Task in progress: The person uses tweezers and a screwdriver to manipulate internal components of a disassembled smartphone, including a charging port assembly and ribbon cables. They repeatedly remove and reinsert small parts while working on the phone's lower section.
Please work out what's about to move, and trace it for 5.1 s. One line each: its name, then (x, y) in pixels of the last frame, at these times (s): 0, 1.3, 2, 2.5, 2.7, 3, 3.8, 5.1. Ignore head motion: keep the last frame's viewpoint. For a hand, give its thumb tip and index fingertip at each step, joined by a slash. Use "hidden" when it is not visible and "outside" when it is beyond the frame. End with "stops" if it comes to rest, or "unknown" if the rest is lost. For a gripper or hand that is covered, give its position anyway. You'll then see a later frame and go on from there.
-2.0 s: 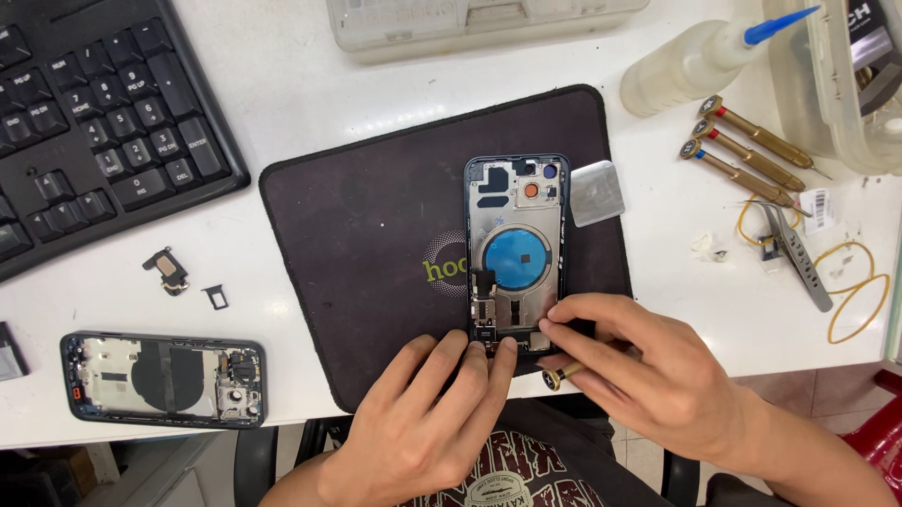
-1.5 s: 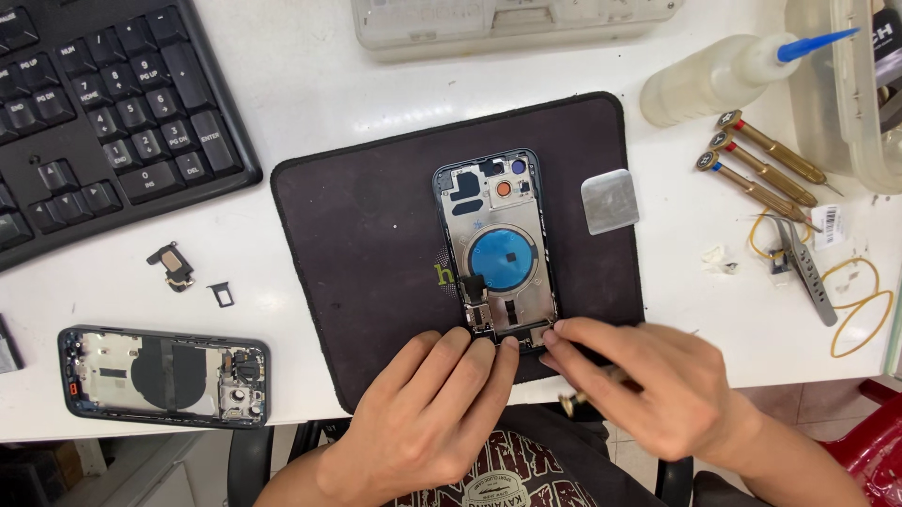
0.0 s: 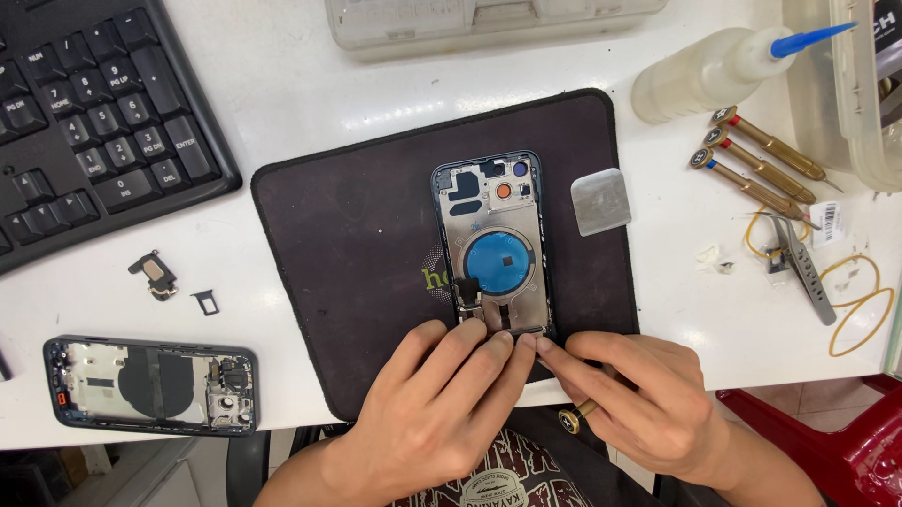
brass screwdriver with black collar: (595, 400) (594, 393) (594, 396) (594, 366) (603, 365) (601, 361) stops
left hand: (507, 379)/(522, 340) (500, 391)/(520, 347) (487, 386)/(495, 354) (501, 388)/(491, 369) (504, 390)/(492, 370) (506, 384)/(498, 361) (507, 379)/(520, 352) (510, 384)/(519, 355)

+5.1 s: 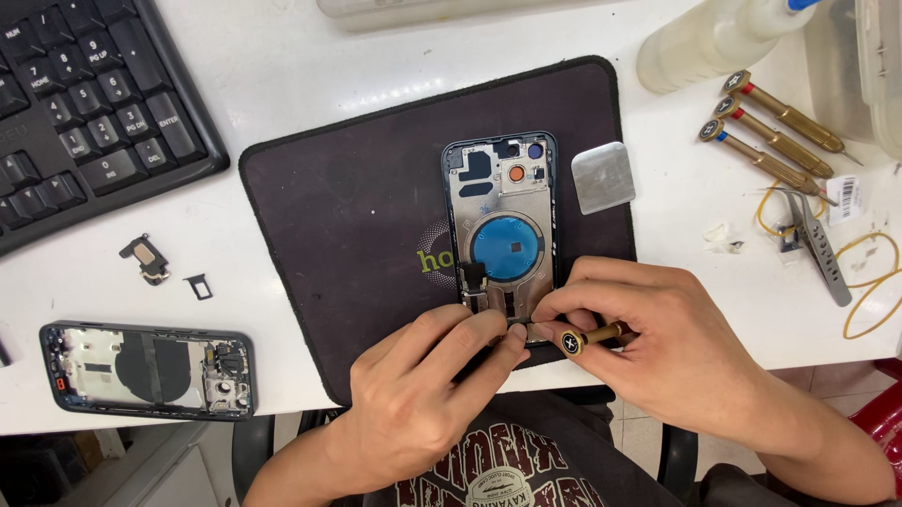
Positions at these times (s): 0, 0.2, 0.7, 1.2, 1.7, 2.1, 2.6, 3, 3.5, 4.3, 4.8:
left hand: (508, 361)/(517, 331) (513, 361)/(517, 331) (505, 361)/(501, 329) (501, 365)/(494, 334) (500, 371)/(497, 335) (487, 381)/(488, 346) (469, 367)/(482, 337) (473, 375)/(479, 342) (472, 372)/(476, 341) (483, 376)/(484, 344) (504, 367)/(513, 324)
right hand: (565, 341)/(543, 309) (569, 344)/(546, 314) (567, 338)/(542, 315) (572, 339)/(535, 319) (583, 339)/(536, 313) (584, 340)/(534, 317) (581, 337)/(526, 316) (590, 343)/(530, 315) (584, 337)/(527, 310) (561, 342)/(534, 310) (576, 340)/(549, 311)

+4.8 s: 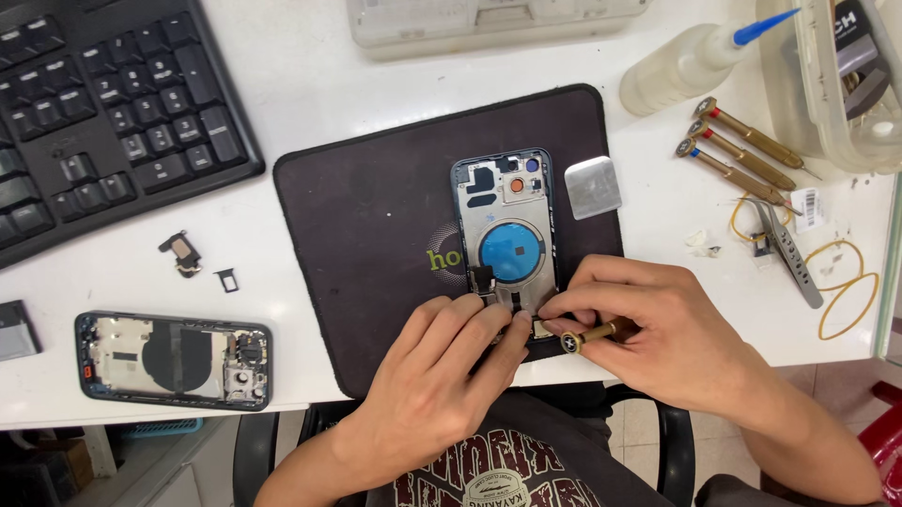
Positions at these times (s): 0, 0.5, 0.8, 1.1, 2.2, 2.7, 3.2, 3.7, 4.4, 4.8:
phone housing with blue charging coil: (507, 249) (506, 246) (506, 245) (509, 243) (500, 242) (500, 242) (504, 242) (506, 240) (508, 230) (508, 228)
brass screwdriver with black collar: (600, 332) (592, 328) (592, 330) (596, 333) (669, 328) (654, 275) (675, 259) stops
curved metal tweezers: (788, 255) (788, 255) (788, 255) (788, 255) (788, 255) (788, 255) (784, 251) (825, 246) (623, 333) (616, 322)
small silver phone module with black strip: (540, 330) (540, 329) (541, 328) (543, 327) (444, 323) (399, 290) stops
left hand: (510, 357)/(518, 316) (529, 355)/(526, 313) (532, 358)/(526, 316) (531, 357)/(527, 314) (439, 323)/(424, 307) (394, 298)/(383, 280) (525, 361)/(520, 327) (528, 349)/(523, 303) (521, 339)/(515, 291) (523, 335)/(515, 288)
right hand: (574, 336)/(550, 309) (570, 333)/(547, 305) (569, 336)/(554, 308) (575, 334)/(557, 306) (628, 321)/(620, 289) (648, 267)/(657, 240) (789, 256)/(801, 238) (808, 266)/(833, 252) (641, 356)/(617, 315) (632, 352)/(604, 302)

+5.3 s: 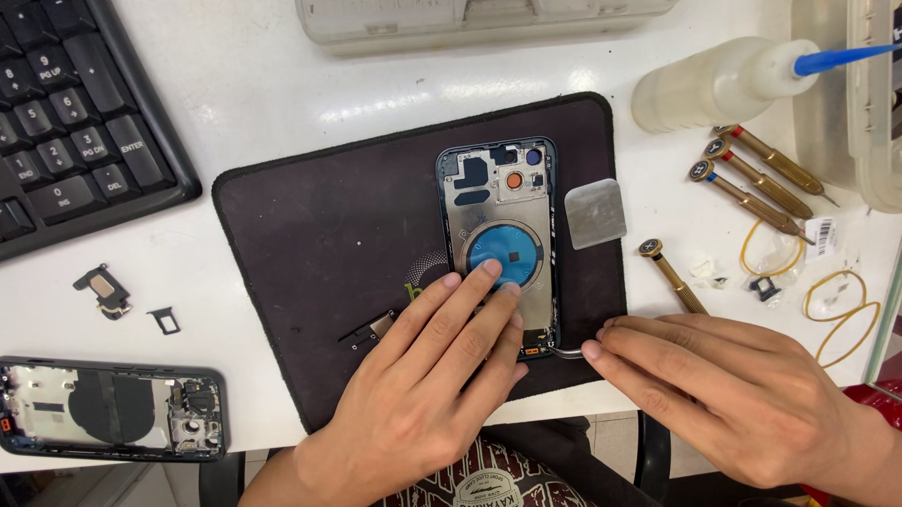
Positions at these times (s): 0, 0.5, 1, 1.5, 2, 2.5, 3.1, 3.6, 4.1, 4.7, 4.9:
left hand: (518, 369)/(512, 328) (517, 365)/(514, 325) (517, 367)/(514, 327) (517, 365)/(514, 327) (518, 359)/(513, 329) (520, 363)/(511, 324) (519, 362)/(512, 321) (521, 365)/(514, 321) (513, 379)/(523, 341) (520, 392)/(530, 357) (520, 395)/(530, 359)
right hand: (635, 398)/(605, 341) (635, 393)/(605, 337) (640, 399)/(608, 335) (638, 400)/(605, 336) (628, 387)/(605, 333) (633, 391)/(606, 332) (622, 379)/(602, 329) (621, 381)/(602, 330) (627, 389)/(602, 335) stops

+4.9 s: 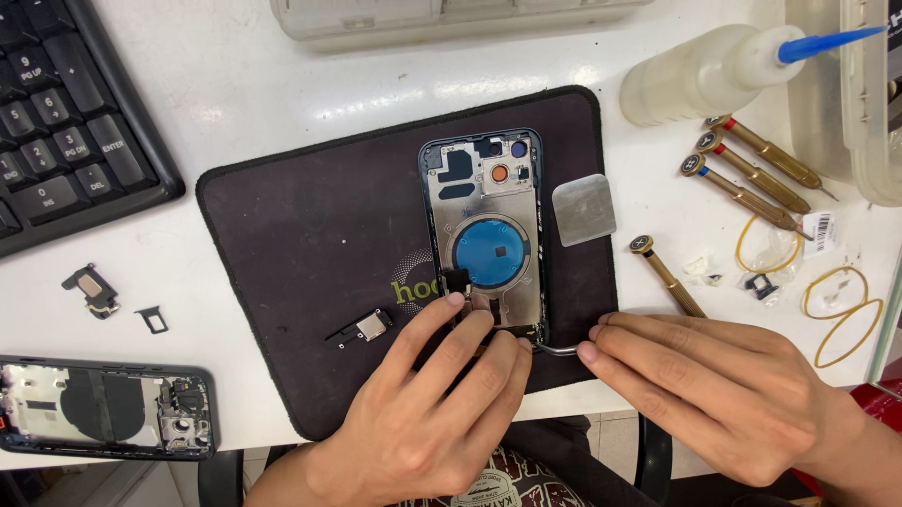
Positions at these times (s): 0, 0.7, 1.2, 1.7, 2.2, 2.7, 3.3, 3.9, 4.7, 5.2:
curved metal tweezers: (600, 348) (601, 347) (621, 366) (586, 376) (573, 381) (595, 362) (590, 367) (686, 345) (666, 335) (590, 324)
small silver phone module with black strip: (365, 328) (365, 328) (365, 328) (365, 328) (365, 328) (365, 328) (365, 328) (365, 328) (362, 335) (521, 339)
left hand: (512, 393)/(522, 356) (512, 387)/(523, 348) (507, 385)/(515, 350) (511, 392)/(512, 355) (504, 395)/(509, 359) (505, 396)/(509, 358) (507, 380)/(516, 349) (508, 379)/(518, 351) (351, 359)/(334, 344) (503, 366)/(499, 345)
right hand: (624, 385)/(600, 333) (619, 385)/(599, 336) (601, 357)/(578, 324) (572, 378)/(556, 341) (571, 381)/(549, 339) (560, 358)/(551, 334) (577, 372)/(550, 337) (634, 341)/(643, 306) (638, 312)/(640, 288) (547, 335)/(528, 311)

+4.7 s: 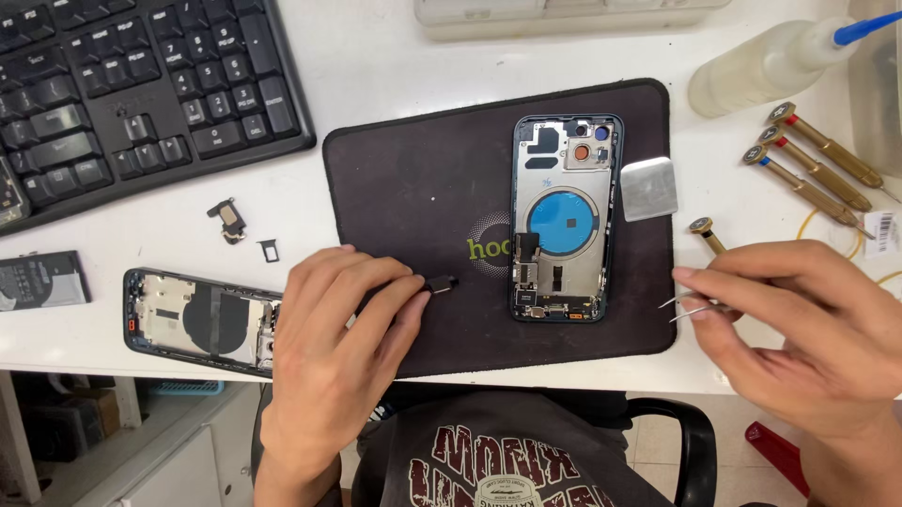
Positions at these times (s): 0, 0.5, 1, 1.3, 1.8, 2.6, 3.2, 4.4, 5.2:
phone housing with blue charging coil: (564, 220) (552, 214) (546, 217) (549, 221) (551, 224) (550, 233) (556, 233) (549, 237) (547, 240)
curved metal tweezers: (719, 306) (643, 293) (628, 311) (628, 309) (624, 306) (623, 315) (621, 318) (608, 322) (607, 324)
small silver phone module with black strip: (434, 286) (575, 305) (568, 307) (570, 310) (571, 311) (573, 320) (573, 321) hidden hidden
left hand: (425, 303)/(415, 284) (560, 321)/(559, 298) (546, 326)/(555, 294) (551, 324)/(557, 297) (547, 325)/(555, 296) (551, 348)/(544, 312) (548, 342)/(544, 316) (562, 344)/(551, 322) (573, 345)/(569, 316)
right hand: (690, 287)/(693, 259) (601, 304)/(585, 277) (604, 322)/(584, 299) (601, 324)/(580, 298) (597, 319)/(578, 297) (592, 330)/(587, 306) (599, 332)/(589, 314) (610, 334)/(603, 316) (607, 335)/(604, 318)

